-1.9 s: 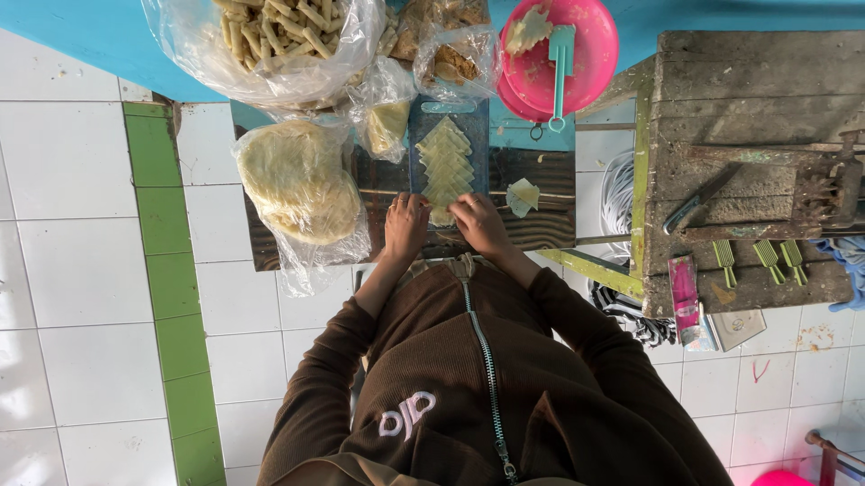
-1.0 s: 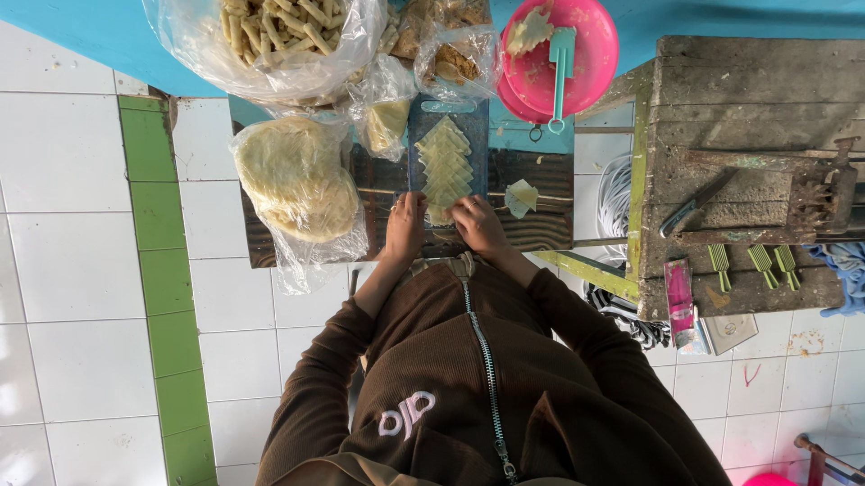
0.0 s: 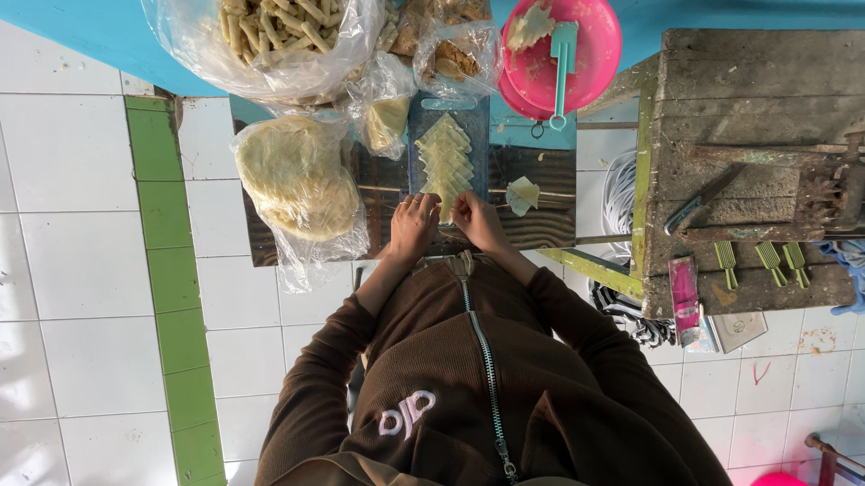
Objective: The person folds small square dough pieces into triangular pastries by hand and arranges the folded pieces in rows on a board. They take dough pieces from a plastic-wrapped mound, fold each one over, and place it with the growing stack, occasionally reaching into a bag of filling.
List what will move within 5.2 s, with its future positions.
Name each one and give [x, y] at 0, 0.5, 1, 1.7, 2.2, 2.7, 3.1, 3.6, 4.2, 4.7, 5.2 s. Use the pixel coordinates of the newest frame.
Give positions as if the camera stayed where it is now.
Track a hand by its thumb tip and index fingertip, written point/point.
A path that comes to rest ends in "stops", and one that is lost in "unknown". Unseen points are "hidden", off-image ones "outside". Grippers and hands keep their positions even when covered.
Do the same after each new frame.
small spoon: [462, 58] [462, 58] [462, 58] [462, 58] [467, 68] [467, 56] [465, 57] [457, 57] [471, 71] [466, 164] [459, 219]
left hand: [438, 209]/[437, 202] [439, 211]/[434, 196] [440, 212]/[436, 198] [423, 216]/[417, 203] [427, 210]/[413, 198] [426, 211]/[415, 200] [425, 208]/[413, 200] [423, 201]/[410, 197] [423, 198]/[412, 192] [424, 208]/[414, 197] [424, 219]/[416, 201]
right hand: [450, 212]/[458, 205] [449, 214]/[460, 204] [451, 214]/[460, 205] [474, 168]/[479, 168] [475, 83]/[486, 74] [482, 61]/[487, 56] [471, 57]/[472, 58] [463, 58]/[458, 55] [482, 63]/[482, 65] [495, 175]/[491, 171] [478, 224]/[474, 218]

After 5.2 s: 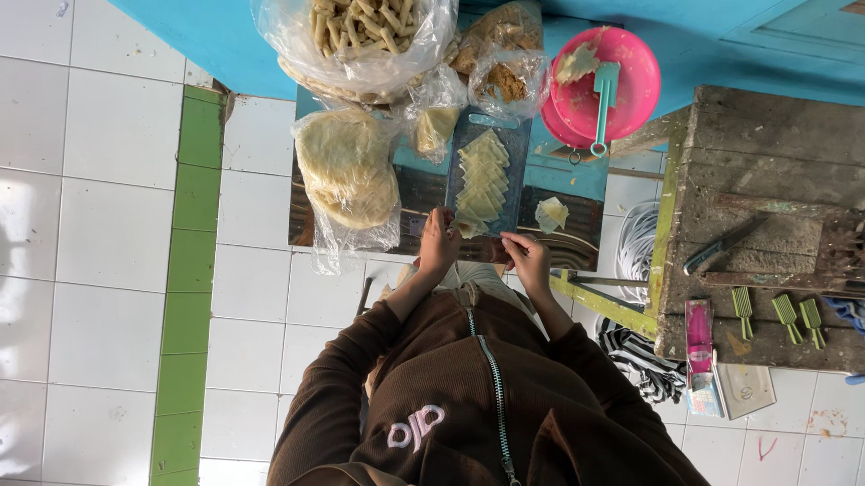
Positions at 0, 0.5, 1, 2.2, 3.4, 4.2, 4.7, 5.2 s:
small spoon: [488, 234] [485, 234] [518, 89] hidden hidden hidden hidden hidden
left hand: [454, 229]/[449, 210] [455, 231]/[445, 214] [452, 230]/[447, 214] [459, 231]/[456, 222] [452, 243]/[455, 232] [459, 229]/[455, 225] [455, 236]/[456, 228] [458, 223]/[452, 220]
right hand: [505, 241]/[502, 235] [504, 246]/[500, 238] [528, 112]/[536, 110] [477, 229]/[477, 222] [470, 242]/[469, 234] [469, 236]/[469, 227] [470, 237]/[469, 227] [467, 227]/[470, 222]

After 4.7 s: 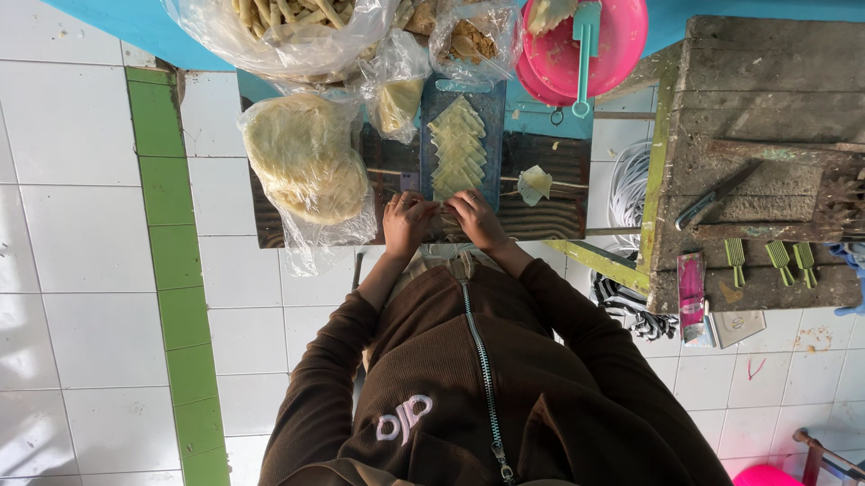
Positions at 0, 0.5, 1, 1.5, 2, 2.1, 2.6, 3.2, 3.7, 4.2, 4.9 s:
small spoon: hidden hidden hidden hidden hidden hidden hidden hidden [481, 54] [501, 35] [474, 45]
thin pastry wrapper: [441, 205] [438, 202] [438, 194] [441, 188] [444, 187] [443, 187] [474, 186] hidden hidden hidden hidden
left hand: [434, 212]/[435, 204] [437, 198]/[430, 196] [435, 195]/[428, 192] [436, 190]/[430, 186] [440, 193]/[421, 170] [440, 193]/[422, 170] [441, 192]/[429, 175] [449, 183]/[443, 181] [445, 177]/[438, 172] stops
right hand: [451, 211]/[448, 201] [447, 201]/[449, 195] [443, 197]/[451, 191] [448, 191]/[451, 186] [456, 193]/[448, 182] [456, 192]/[448, 182] [482, 192]/[482, 182] [494, 24]/[501, 26] [493, 66]/[496, 53] [508, 19]/outside [484, 64]/[484, 54]

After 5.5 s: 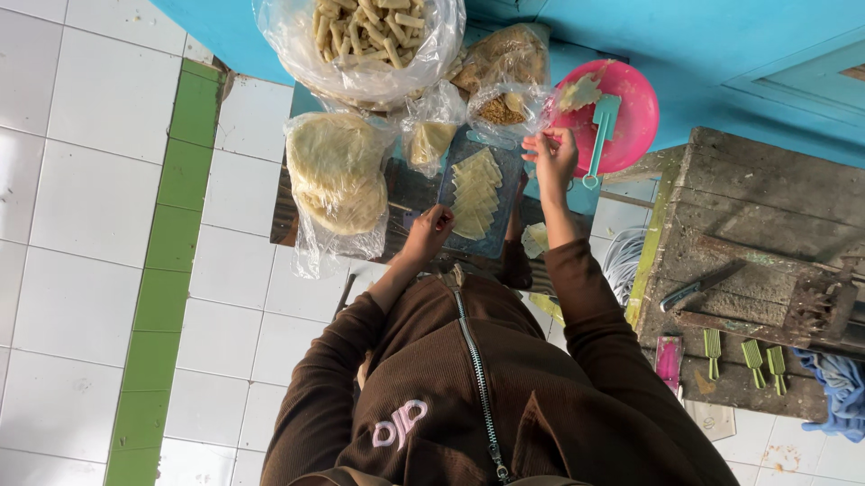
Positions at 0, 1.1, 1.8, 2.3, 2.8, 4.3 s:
small spoon: [522, 113] [526, 138] [489, 242] [484, 243] [485, 238] [511, 118]
left hand: [455, 221]/[450, 215] [455, 223]/[450, 217] [463, 237]/[451, 215] [462, 234]/[451, 213] [463, 237]/[453, 215] [451, 232]/[455, 228]
right hand: [539, 125]/[543, 124] [538, 139]/[540, 140] [509, 252]/[509, 250] [506, 259]/[503, 253] [508, 258]/[507, 253] [473, 237]/[476, 230]

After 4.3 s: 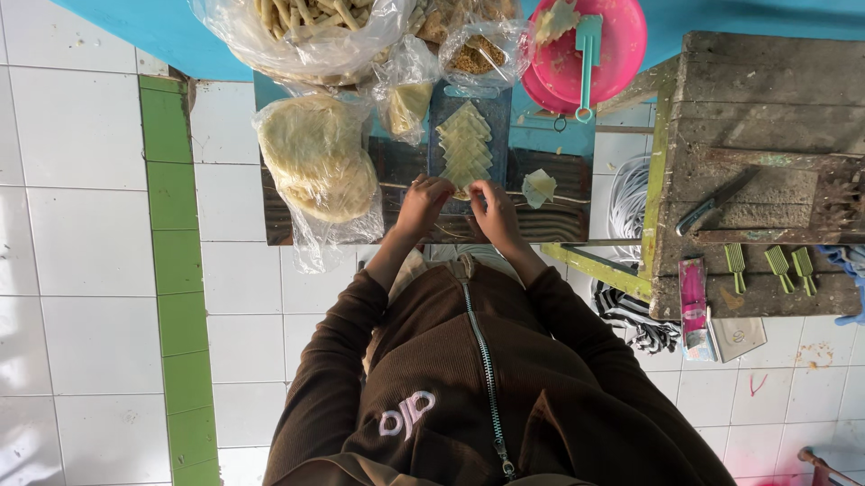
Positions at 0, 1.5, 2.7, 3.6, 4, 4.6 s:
thin pastry wrapper: [461, 194] [456, 187] [459, 190] [461, 174] [462, 176] [475, 123]
left hand: [449, 196]/[452, 190] [454, 191]/[450, 186] [451, 184]/[452, 180] [452, 173]/[449, 168] [453, 180]/[443, 171] [453, 182]/[444, 174]
right hand: [472, 196]/[474, 188] [463, 191]/[465, 182] [466, 192]/[470, 185] [468, 176]/[471, 170] [475, 179]/[467, 168] [488, 126]/[484, 119]

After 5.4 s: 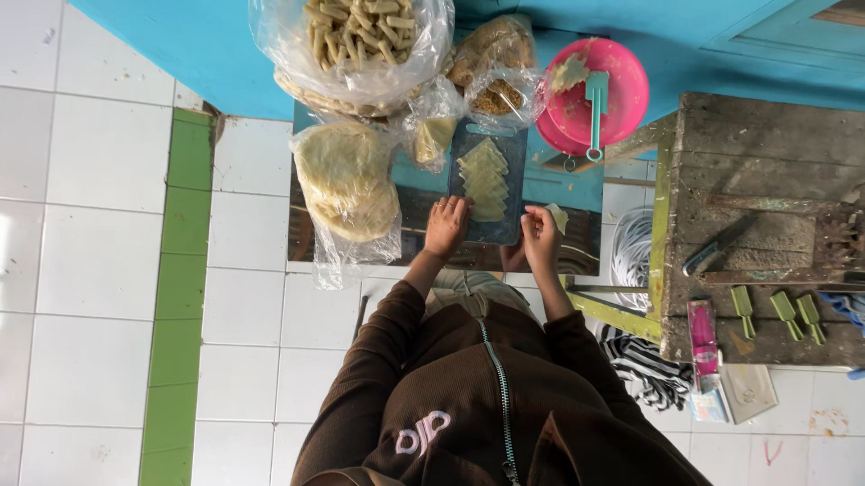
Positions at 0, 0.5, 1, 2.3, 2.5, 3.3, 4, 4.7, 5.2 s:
small spoon: [507, 100] [506, 94] [519, 104] [513, 144] [500, 206] [497, 215] [512, 136] [505, 103] [505, 103]
left hand: [472, 209]/[472, 202] [470, 206]/[468, 193] [469, 211]/[467, 199] [476, 224]/[467, 201] [481, 223]/[467, 197] [484, 222]/[468, 193] [477, 221]/[468, 199] [468, 224]/[466, 207] [468, 218]/[469, 212]
right hand: [522, 211]/[525, 203] [505, 90]/[509, 84] [526, 111]/[536, 108] [528, 156]/[529, 155] [517, 218]/[514, 217] [512, 226]/[515, 219] [528, 144]/[525, 148] [492, 218]/[503, 217] [482, 218]/[485, 211]

